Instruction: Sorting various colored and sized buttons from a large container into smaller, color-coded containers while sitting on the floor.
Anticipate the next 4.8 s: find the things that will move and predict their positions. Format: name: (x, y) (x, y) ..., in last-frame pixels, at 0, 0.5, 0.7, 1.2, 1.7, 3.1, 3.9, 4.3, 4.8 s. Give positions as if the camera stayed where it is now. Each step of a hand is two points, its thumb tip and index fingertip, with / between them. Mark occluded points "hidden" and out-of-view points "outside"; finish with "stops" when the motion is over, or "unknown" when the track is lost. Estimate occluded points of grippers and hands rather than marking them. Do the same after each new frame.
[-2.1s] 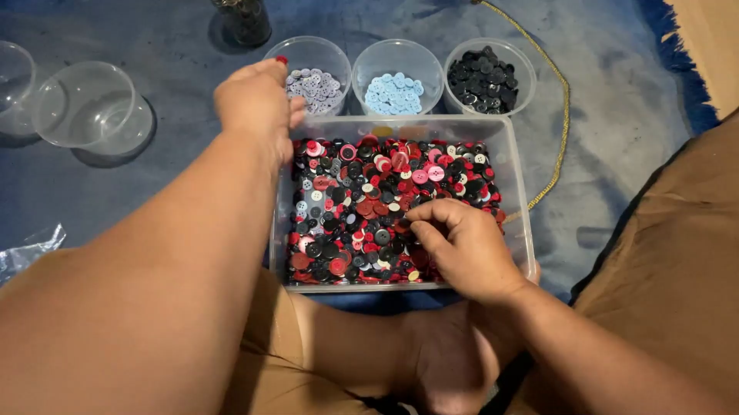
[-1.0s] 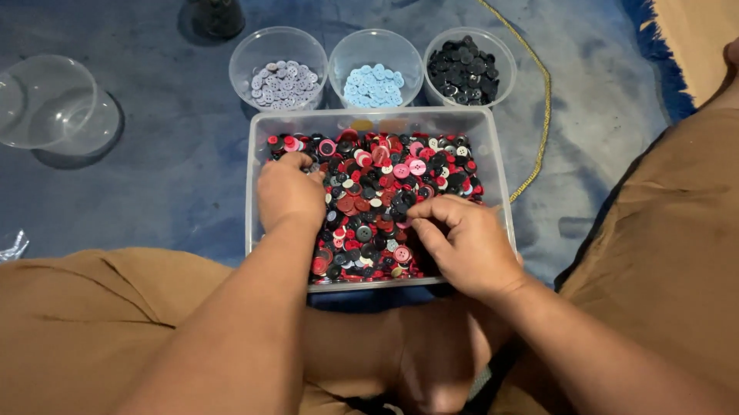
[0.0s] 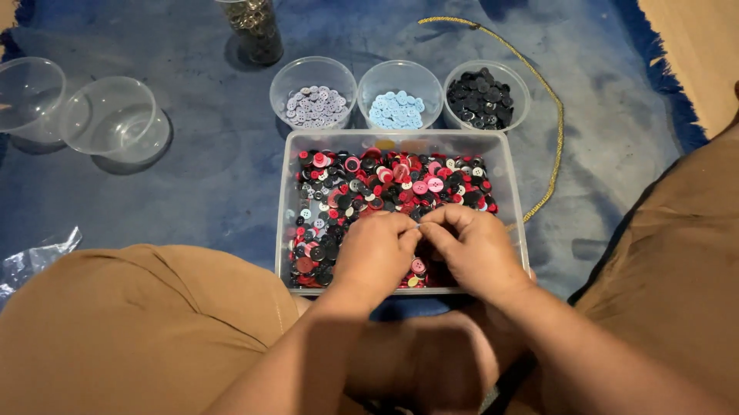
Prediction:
small lavender button: (418, 227) (422, 238) (424, 233) (427, 229) (433, 230) (408, 220) (408, 215) (405, 215) (401, 214)
left hand: (412, 235)/(417, 235) (328, 183)/(332, 172) (336, 174)/(336, 167) (337, 186)/(334, 173) (346, 195)/(344, 201) (386, 232)/(391, 230) (328, 193)/(332, 187) (315, 180)/(315, 172) (393, 228)/(398, 212)
right hand: (427, 232)/(418, 232) (432, 241)/(429, 246) (432, 234)/(427, 239) (435, 232)/(428, 235) (442, 233)/(435, 235) (415, 224)/(411, 228) (416, 221)/(409, 219) (421, 216)/(417, 222) (408, 216)/(404, 216)

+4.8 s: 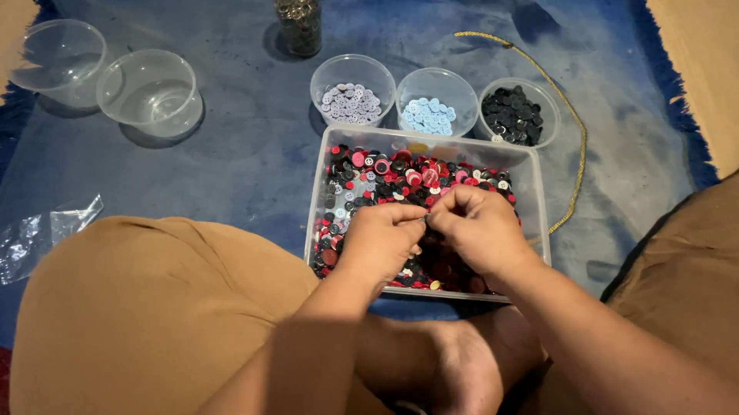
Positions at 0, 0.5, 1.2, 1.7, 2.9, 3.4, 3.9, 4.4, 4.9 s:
left hand: (418, 228)/(424, 214) (397, 226)/(401, 215) (408, 225)/(402, 210) (411, 251)/(414, 222) (418, 240)/(406, 186) (388, 218)/(365, 188) (446, 224)/(442, 220) (349, 178)/(340, 177) (400, 200)/(399, 207)
right hand: (435, 218)/(431, 217) (423, 122)/(420, 126) (418, 225)/(416, 214) (463, 223)/(458, 206) (433, 244)/(431, 239) (492, 198)/(487, 193) (458, 252)/(455, 245) (460, 251)/(456, 248) (472, 229)/(459, 211)

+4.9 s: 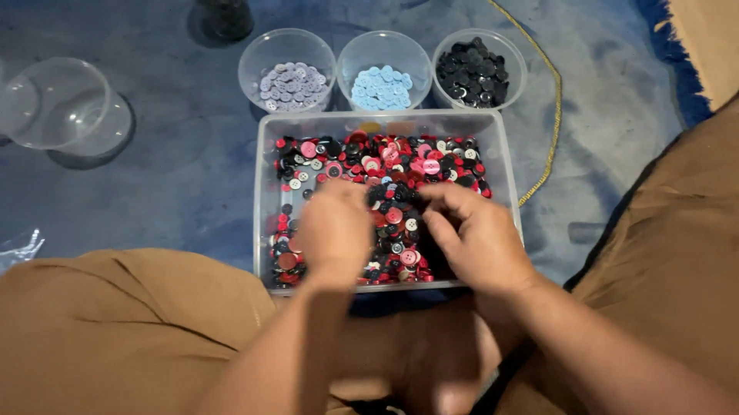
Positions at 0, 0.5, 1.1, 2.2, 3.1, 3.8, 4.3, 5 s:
left hand: (355, 194)/(358, 201) (368, 184)/(319, 155) (370, 204)/(361, 208) (346, 193)/(343, 180) (377, 217)/(373, 203) (383, 219)/(389, 209) (387, 212)/(385, 204) (356, 175)/(368, 170)
right hand: (432, 217)/(417, 199) (475, 114)/(467, 117) (440, 197)/(428, 193) (419, 223)/(404, 215) (501, 131)/(497, 145) (506, 81)/(499, 91) (392, 213)/(390, 203) (421, 197)/(401, 172)

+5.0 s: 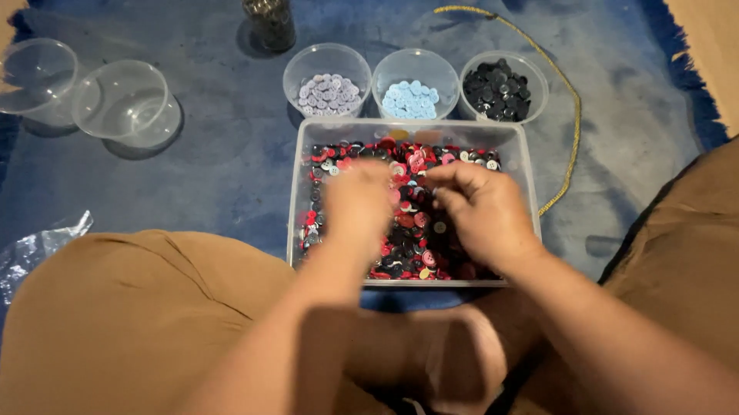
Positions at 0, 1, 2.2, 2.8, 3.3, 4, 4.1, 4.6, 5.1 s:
left hand: (383, 177)/(394, 174) (374, 141)/(328, 134) (382, 193)/(335, 166) (365, 183)/(354, 162) (391, 221)/(372, 198) (346, 200)/(337, 205) (348, 210)/(335, 216) (354, 214)/(353, 224) (415, 220)/(411, 217)
right hand: (446, 200)/(427, 176) (441, 160)/(435, 139) (491, 168)/(481, 155) (452, 228)/(446, 223) (453, 228)/(445, 224) (455, 228)/(447, 225) (454, 228)/(446, 225) (455, 230)/(447, 224) (431, 230)/(419, 220)

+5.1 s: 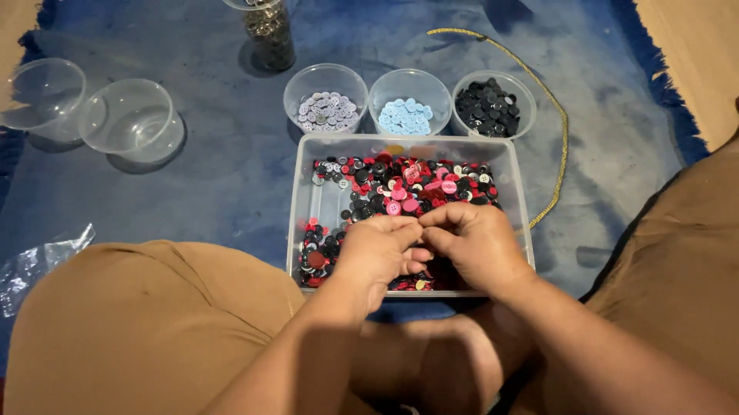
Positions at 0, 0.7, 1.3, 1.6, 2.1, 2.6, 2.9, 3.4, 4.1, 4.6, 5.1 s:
left hand: (417, 227)/(412, 225) (409, 238)/(411, 221) (390, 222)/(398, 221) (395, 234)/(390, 209) (391, 236)/(405, 197) (385, 224)/(399, 194) (333, 154)/(337, 123) (332, 120)/(333, 91) (502, 99)/(519, 76) (496, 110)/(499, 100) (483, 162)/(489, 165)
right hand: (432, 237)/(421, 227) (411, 235)/(412, 216) (417, 237)/(413, 226) (419, 237)/(413, 223) (460, 198)/(453, 187) (538, 125)/(528, 106) (503, 198)/(500, 188) (535, 131)/(532, 130) (523, 121)/(526, 123) (519, 122)/(527, 124) (497, 170)/(504, 179)

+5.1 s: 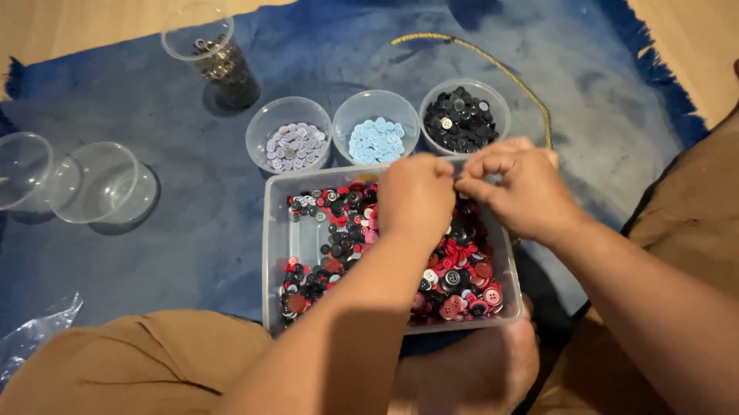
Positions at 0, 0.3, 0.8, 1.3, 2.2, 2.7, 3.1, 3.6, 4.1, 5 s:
left hand: (444, 177)/(451, 177) (389, 269)/(402, 266) (346, 274)/(340, 266) (404, 251)/(399, 239) (348, 284)/(345, 283) (338, 288)/(345, 281) (329, 273)/(336, 270) (358, 289)/(360, 281) (349, 276)/(351, 282) (373, 278)/(379, 275)
right hand: (459, 184)/(468, 192) (507, 124)/(497, 118) (489, 165)/(487, 162) (498, 107)/(495, 99) (364, 177)/(372, 190) (378, 288)/(366, 271) (407, 290)/(405, 288) (378, 289)/(379, 276) (395, 257)/(393, 257) (394, 277)/(382, 276)

